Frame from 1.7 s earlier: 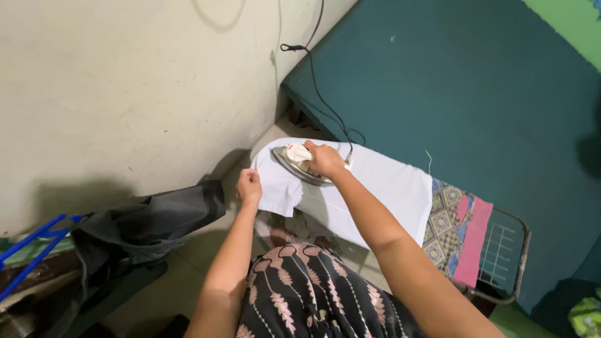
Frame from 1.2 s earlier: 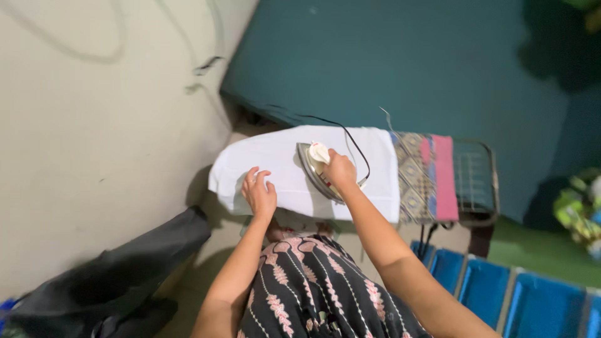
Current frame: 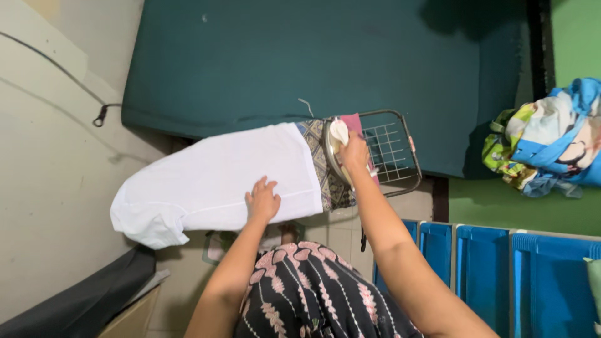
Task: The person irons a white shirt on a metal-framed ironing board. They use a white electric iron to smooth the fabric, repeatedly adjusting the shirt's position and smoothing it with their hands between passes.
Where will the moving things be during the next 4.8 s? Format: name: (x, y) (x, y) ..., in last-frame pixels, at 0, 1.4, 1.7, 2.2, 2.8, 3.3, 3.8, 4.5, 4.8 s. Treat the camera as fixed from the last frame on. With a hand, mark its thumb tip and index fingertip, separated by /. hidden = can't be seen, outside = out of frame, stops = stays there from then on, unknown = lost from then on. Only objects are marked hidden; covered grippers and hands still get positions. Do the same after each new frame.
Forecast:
white electric iron: (346, 153) (329, 164) (329, 164) (329, 164) (329, 164) (329, 164) (338, 147) (336, 171) (344, 164)
white shirt: (221, 183) (215, 203) (214, 189) (210, 183) (214, 184) (227, 182) (228, 176) (259, 157) (259, 157)
left hand: (276, 197)/(274, 184) (169, 264)/(167, 255) (227, 226)/(227, 218) (288, 202)/(272, 191) (290, 198)/(286, 194) (329, 192)/(325, 191) (318, 198)/(318, 198) (279, 195)/(266, 173) (276, 198)/(263, 174)
right hand: (342, 145)/(349, 135) (292, 229)/(298, 209) (283, 179)/(295, 166) (277, 151)/(280, 140) (280, 139)/(276, 138) (311, 123)/(310, 119) (335, 130)/(348, 111) (331, 167)/(336, 157) (340, 166)/(344, 156)

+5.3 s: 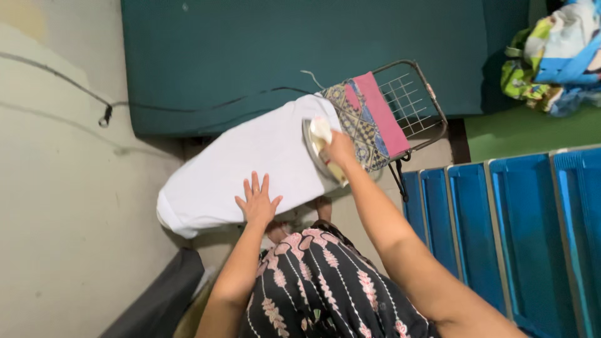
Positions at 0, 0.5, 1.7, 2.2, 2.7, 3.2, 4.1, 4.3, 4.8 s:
white electric iron: (325, 150) (320, 153) (326, 162) (324, 142) (333, 171) (337, 158) (299, 168) (272, 167) (214, 210)
left hand: (280, 199)/(266, 175) (275, 197)/(262, 170) (280, 193)/(267, 163) (277, 199)/(262, 166) (279, 204)/(262, 174) (285, 208)/(266, 180) (267, 208)/(255, 193) (258, 209)/(250, 199) (229, 228)/(224, 223)
right hand: (325, 142)/(325, 134) (312, 137)/(316, 145) (322, 157)/(324, 162) (317, 134)/(321, 139) (326, 168)/(331, 172) (328, 152)/(333, 155) (304, 159)/(310, 159) (279, 154)/(286, 153) (235, 186)/(239, 183)

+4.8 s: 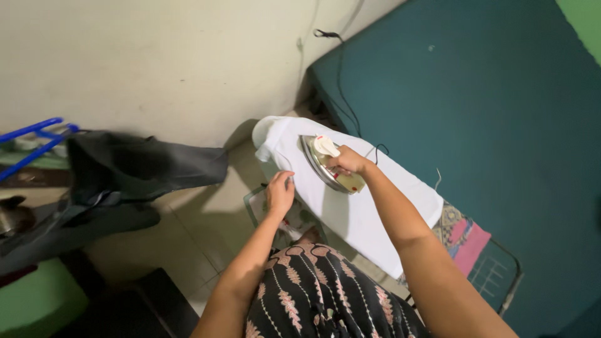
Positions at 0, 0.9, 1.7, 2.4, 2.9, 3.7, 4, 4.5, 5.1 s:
white electric iron: (332, 163) (339, 190) (327, 170) (363, 210) (305, 183) (376, 238) (361, 215) (334, 174) (334, 183)
white shirt: (349, 195) (349, 195) (346, 166) (341, 174) (344, 178) (373, 172) stops
left hand: (290, 181)/(292, 174) (278, 167)/(269, 150) (271, 134)/(269, 135) (270, 132)/(265, 132) (263, 141)/(260, 135) (311, 197)/(311, 169) (310, 198)/(309, 171) (339, 174)/(347, 175) (354, 173)/(343, 182)
right hand: (329, 166)/(334, 167) (342, 195)/(337, 192) (328, 168)/(328, 173) (368, 205)/(371, 198) (305, 184)/(307, 179) (382, 234)/(384, 234) (363, 211)/(366, 208) (348, 162)/(352, 163) (367, 234)/(379, 225)

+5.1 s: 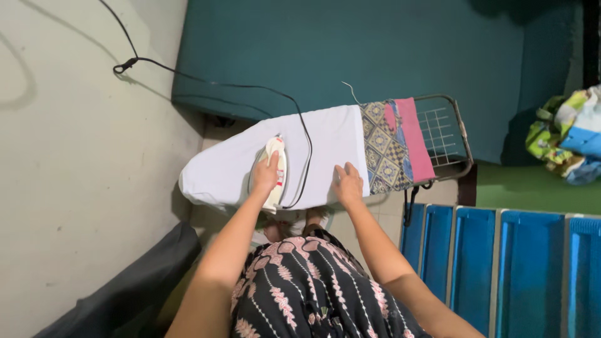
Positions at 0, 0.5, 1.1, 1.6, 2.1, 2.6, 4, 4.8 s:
white electric iron: (270, 174) (292, 155) (296, 151) (295, 169) (309, 143) (310, 171) (270, 146) (239, 175)
left hand: (276, 152)/(278, 165) (298, 133)/(295, 140) (302, 128)/(299, 138) (301, 147)/(301, 157) (317, 120)/(317, 133) (311, 155)/(315, 164) (247, 200)/(244, 194) (216, 209)/(210, 204)
right hand: (334, 183)/(337, 168) (340, 187)/(340, 168) (342, 184)/(346, 163) (344, 182)/(344, 165) (347, 164)/(344, 154) (338, 162)/(343, 169) (270, 137)/(266, 130) (241, 171)/(235, 163)

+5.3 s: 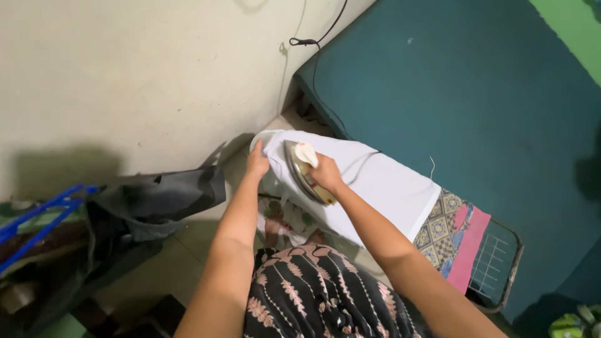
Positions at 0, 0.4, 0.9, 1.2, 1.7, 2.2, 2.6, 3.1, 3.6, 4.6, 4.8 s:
white electric iron: (309, 172) (306, 163) (339, 201) (326, 215) (295, 178) (282, 156) (330, 197) (281, 164) (302, 172) (326, 182) (356, 199)
white shirt: (352, 186) (356, 186) (320, 180) (327, 176) (333, 177) (333, 177) (329, 174) (322, 176) (324, 172) (324, 178) (324, 178)
left hand: (265, 157)/(260, 137) (265, 147)/(262, 149) (263, 129)/(261, 129) (260, 115)/(260, 116) (243, 115)/(245, 116) (254, 157)/(246, 159) (265, 161)/(266, 163) (257, 173)/(249, 168) (255, 169)/(245, 164) (262, 179)/(249, 176) (279, 191)/(269, 187)
right hand: (311, 166)/(308, 158) (309, 158)/(308, 151) (342, 201)/(343, 191) (333, 223)/(333, 213) (302, 177)/(301, 167) (287, 152)/(285, 145) (336, 195)/(333, 190) (286, 163)/(281, 155) (306, 170)/(305, 163) (328, 179)/(328, 171) (360, 192)/(360, 186)

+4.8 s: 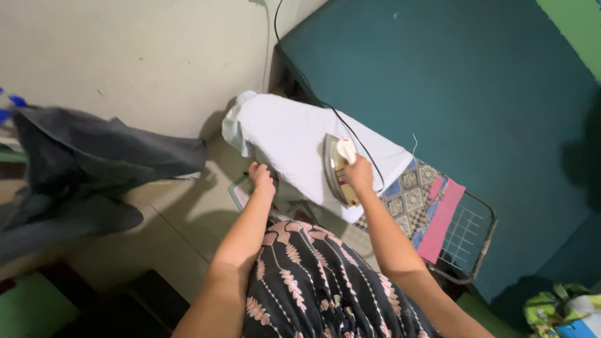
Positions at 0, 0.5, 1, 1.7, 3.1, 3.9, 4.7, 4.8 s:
white electric iron: (343, 170) (339, 190) (327, 171) (392, 194) (425, 198) (418, 197) (356, 172) (356, 171)
white shirt: (312, 148) (312, 148) (312, 148) (317, 136) (321, 145) (319, 148) (315, 154) (316, 155)
left hand: (266, 162)/(256, 158) (274, 172)/(268, 166) (278, 166)/(277, 156) (345, 203)/(342, 191) (355, 201)/(359, 201) (310, 137)/(306, 119) (252, 100)/(250, 96) (249, 101)/(248, 98)
right hand: (347, 163)/(347, 157) (342, 192)/(338, 188) (329, 163)/(328, 158) (398, 187)/(399, 183) (429, 177)/(435, 166) (420, 195)/(429, 188) (359, 167)/(364, 166) (358, 166)/(363, 165)

